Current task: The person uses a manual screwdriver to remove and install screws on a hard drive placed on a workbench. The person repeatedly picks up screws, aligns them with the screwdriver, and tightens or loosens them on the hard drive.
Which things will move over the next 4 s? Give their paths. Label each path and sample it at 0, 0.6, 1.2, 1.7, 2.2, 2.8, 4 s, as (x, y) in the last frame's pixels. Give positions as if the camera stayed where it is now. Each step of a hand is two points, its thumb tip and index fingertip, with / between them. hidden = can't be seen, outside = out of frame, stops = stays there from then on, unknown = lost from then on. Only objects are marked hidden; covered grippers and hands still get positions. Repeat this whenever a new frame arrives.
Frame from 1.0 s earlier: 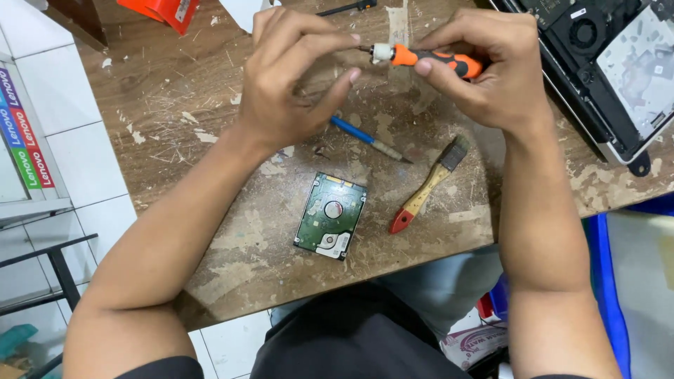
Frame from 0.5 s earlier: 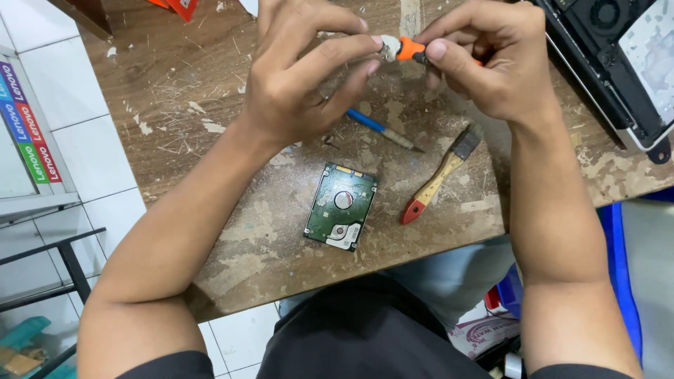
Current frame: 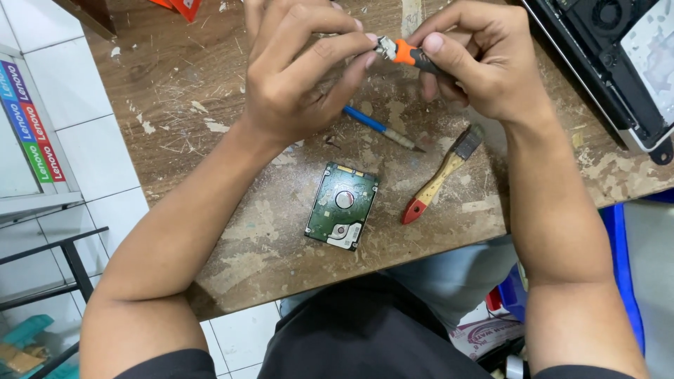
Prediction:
orange and black screwdriver: (423, 60) (417, 58) (405, 51) (414, 36) (408, 41) (405, 42) (446, 83)
left hand: (375, 44)/(367, 41) (376, 41)/(369, 39) (374, 29)/(352, 27) (323, 2)/(336, 0) (336, 8)/(348, 19) (335, 8)/(348, 20) (366, 62)/(365, 53)
right hand: (422, 42)/(409, 44) (413, 42)/(404, 45) (403, 40)/(399, 39) (420, 25)/(412, 26) (409, 33)/(405, 30) (406, 34)/(403, 30) (447, 94)/(459, 73)

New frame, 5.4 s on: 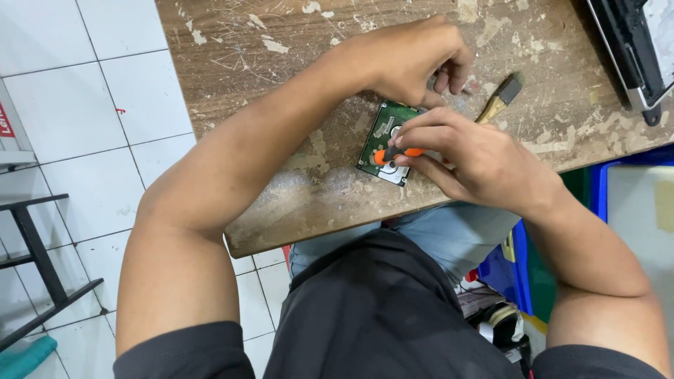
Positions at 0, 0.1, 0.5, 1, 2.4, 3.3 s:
orange and black screwdriver: (395, 154) (394, 154) (379, 163) (378, 165) hidden hidden
left hand: (436, 102)/(449, 93) (436, 102)/(448, 94) (440, 112)/(447, 93) (444, 90)/(449, 82) (438, 63)/(435, 57) (435, 55)/(434, 48)
right hand: (401, 164)/(402, 142) (399, 166)/(400, 143) (409, 174)/(398, 166) (391, 159)/(431, 162) (401, 143)/(400, 159) (392, 146)/(394, 155)

